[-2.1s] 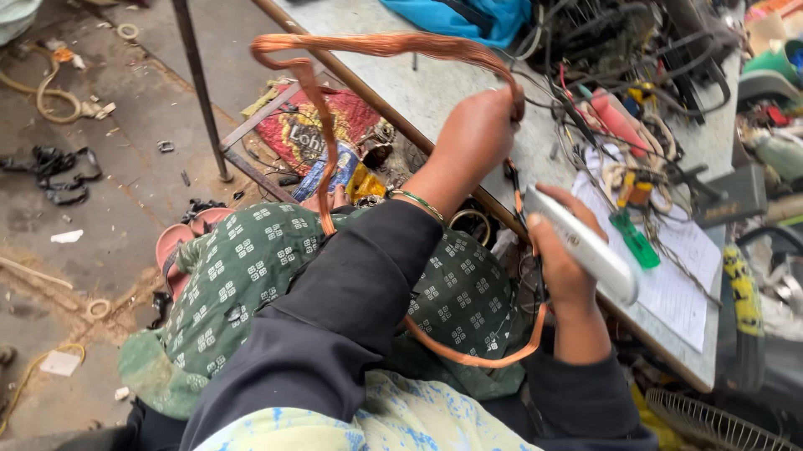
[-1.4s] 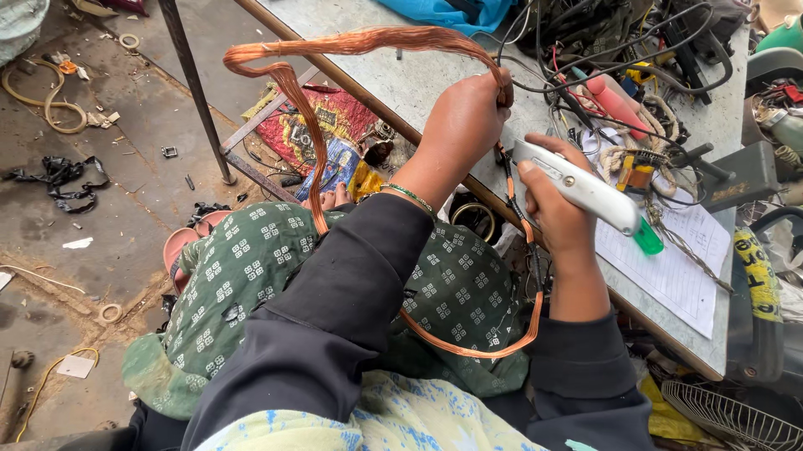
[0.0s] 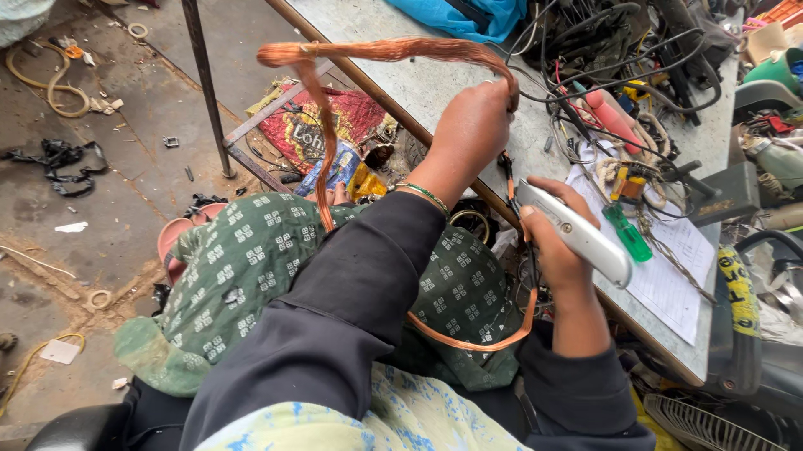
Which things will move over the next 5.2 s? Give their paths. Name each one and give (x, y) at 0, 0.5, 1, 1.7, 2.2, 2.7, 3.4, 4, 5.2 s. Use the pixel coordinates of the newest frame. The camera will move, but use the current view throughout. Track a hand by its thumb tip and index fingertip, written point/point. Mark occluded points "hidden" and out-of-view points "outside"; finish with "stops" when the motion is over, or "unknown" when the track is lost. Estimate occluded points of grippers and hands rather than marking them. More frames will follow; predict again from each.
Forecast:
copper wire coil: (511, 188) (500, 176) (505, 168) (501, 162) (513, 169) stops
silver utility knife: (575, 233) (586, 229) (575, 212) (607, 260) (603, 215) (581, 209) (580, 215) (584, 218) (586, 217)
left hand: (512, 112)/(509, 102) (496, 101)/(489, 90) (492, 89)/(488, 82) (480, 78)/(491, 64) (500, 92)/(497, 87) (496, 92)/(494, 86) (491, 90)/(492, 80) stops
right hand: (528, 211)/(530, 182) (537, 204)/(543, 175) (524, 193)/(529, 167) (550, 240)/(549, 213) (550, 197)/(553, 171) (533, 191)/(539, 166) (529, 196)/(534, 168) (533, 196)/(538, 170) (534, 197)/(540, 173)

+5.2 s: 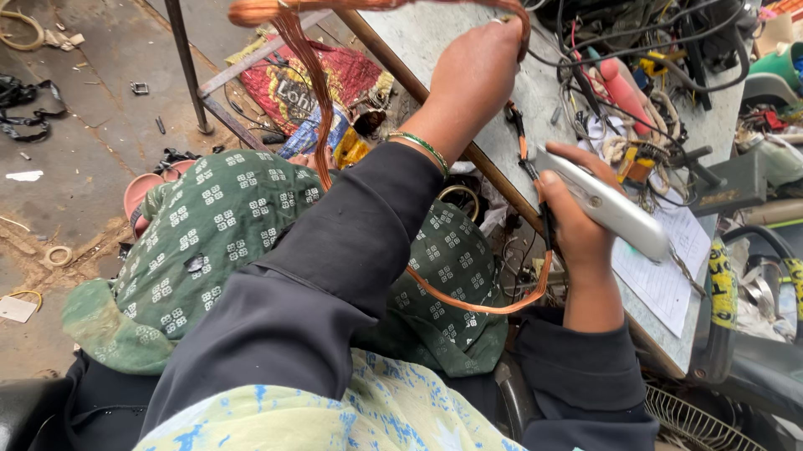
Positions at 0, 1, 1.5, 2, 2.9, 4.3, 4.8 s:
silver utility knife: (602, 205) (605, 209) (610, 200) (607, 196) (602, 214) (634, 223) (667, 227)
left hand: (503, 55)/(509, 46) (509, 47)/(515, 38) (510, 45)/(520, 34) (505, 47)/(514, 34) (509, 50)/(519, 23) (507, 52)/(503, 35) (513, 59)/(512, 37)
right hand: (547, 178)/(556, 152) (548, 180)/(556, 152) (553, 174)/(559, 148) (550, 166)/(553, 145) (553, 187)/(562, 159) (580, 196)/(577, 172) (611, 194)/(608, 177)

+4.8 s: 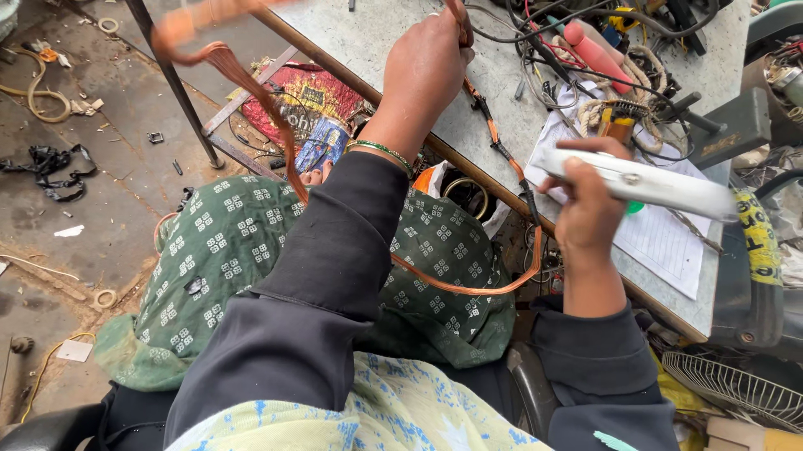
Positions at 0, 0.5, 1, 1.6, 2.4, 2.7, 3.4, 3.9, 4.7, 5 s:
copper wire coil: (493, 129) (492, 135) (488, 135) (488, 134) (490, 129) (492, 133) (493, 133) (494, 134) (497, 113) (392, 128)
silver utility knife: (637, 183) (583, 158) (575, 159) (572, 176) (616, 182) (591, 170) (576, 174) (571, 183) (611, 194) (625, 192)
left hand: (467, 53)/(460, 33) (470, 59)/(461, 37) (466, 55)/(458, 37) (467, 57)/(457, 35) (464, 51)/(460, 28) (469, 58)/(463, 32) (472, 54)/(463, 36) (472, 54)/(460, 35) (463, 26)/(451, 19) (325, 44)/(315, 39)
right hand: (576, 161)/(571, 145) (519, 143)/(522, 131) (517, 144)/(518, 133) (519, 155)/(521, 138) (557, 153)/(557, 133) (533, 149)/(533, 132) (523, 152)/(524, 137) (518, 158)/(521, 140) (557, 170)/(560, 151) (586, 157)/(587, 133)

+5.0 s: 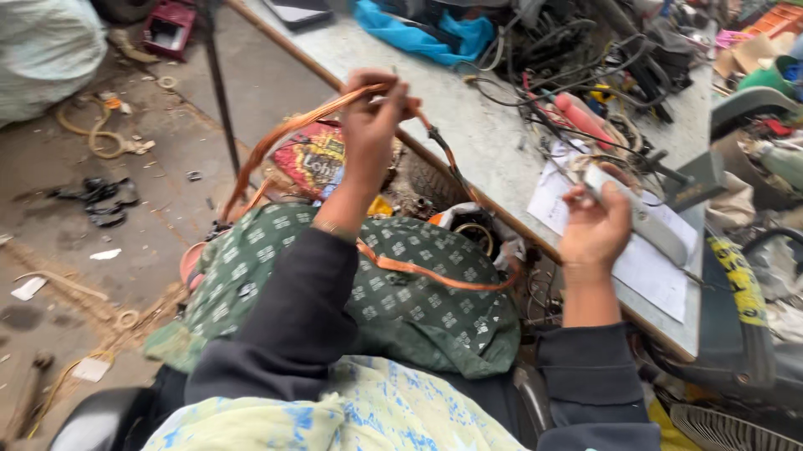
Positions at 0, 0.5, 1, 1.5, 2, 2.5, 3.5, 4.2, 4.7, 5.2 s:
copper wire coil: (448, 153) (388, 205) (414, 218) (429, 231) (433, 231) (406, 221) (327, 346) (419, 227) (434, 243) (438, 251)
silver utility knife: (634, 213) (539, 169) stops
left hand: (405, 88)/(396, 85) (374, 183)/(368, 175) (370, 198)/(361, 161) (472, 298)/(460, 280) (464, 289)/(464, 286) (439, 270)/(437, 262) (300, 174)/(308, 171) (435, 254)/(439, 253) (439, 289)/(452, 267) (454, 288)/(458, 285)
right hand: (600, 185)/(601, 167) (556, 155)/(545, 122) (459, 277)/(463, 274) (499, 288)/(484, 297) (499, 284)/(480, 294) (461, 318)/(447, 324) (441, 387)/(438, 380) (484, 321)/(463, 320) (470, 295)/(472, 288) (461, 296)/(478, 288)

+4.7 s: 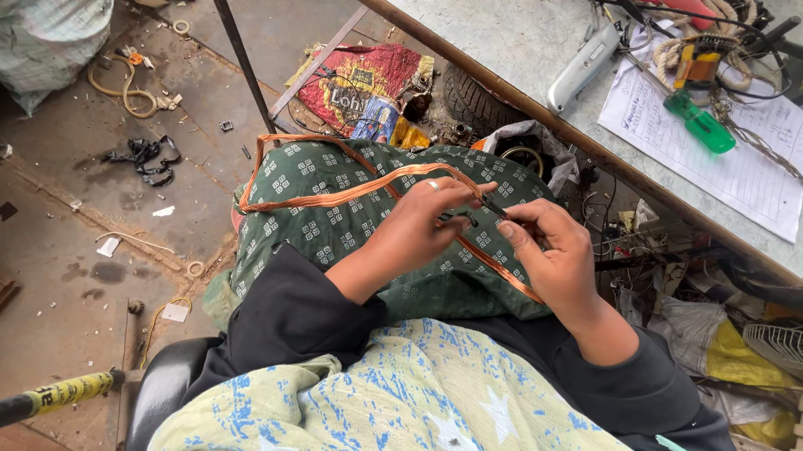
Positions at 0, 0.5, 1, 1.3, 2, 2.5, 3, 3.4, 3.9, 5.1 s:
copper wire coil: (458, 175) (463, 184) (465, 178) (459, 175) (441, 232) (433, 185) (420, 208) (401, 217) (427, 199) (444, 189)
left hand: (468, 225)/(480, 199) (484, 221)/(489, 218) (483, 216)/(502, 203) (478, 210)/(490, 182) (487, 258)/(508, 233) (455, 198)/(466, 183) (474, 245)/(480, 238) (481, 271)/(484, 265) (464, 225)/(464, 213) (449, 194)/(458, 173)
right hand: (502, 228)/(505, 220) (492, 229)/(511, 218) (516, 212)/(502, 220) (513, 208)/(505, 226) (443, 299)/(448, 306) (514, 240)/(493, 228) (496, 236)/(486, 249) (453, 310)/(461, 327) (490, 248)/(484, 233) (523, 253)/(514, 244)

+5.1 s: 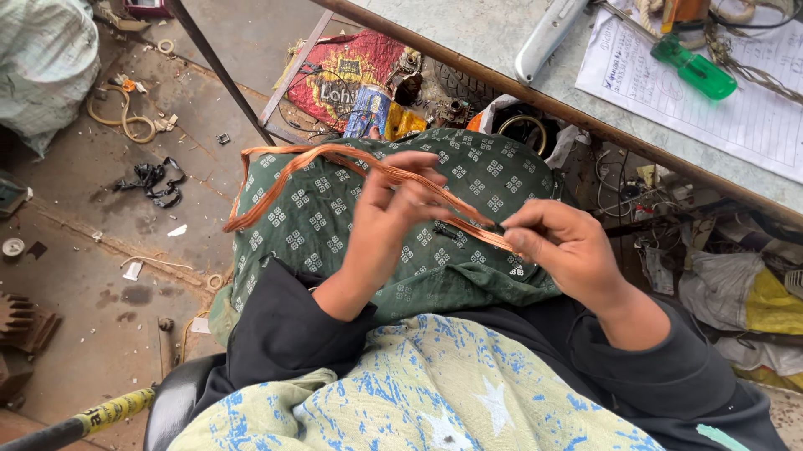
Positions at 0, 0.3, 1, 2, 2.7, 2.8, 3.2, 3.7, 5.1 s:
copper wire coil: (420, 184) (423, 193) (472, 159) outside outside outside (487, 12) (491, 17) (505, 34)
silver utility knife: (548, 35) (548, 35) (548, 35) outside outside outside outside outside outside
left hand: (423, 190)/(431, 166) (470, 228)/(474, 218) (426, 111)/(439, 75) outside outside outside outside outside outside
right hand: (516, 237)/(506, 229) (504, 223)/(490, 230) (526, 188)/(510, 176) outside (559, 7)/outside (546, 9)/outside outside (509, 0)/outside (514, 1)/outside

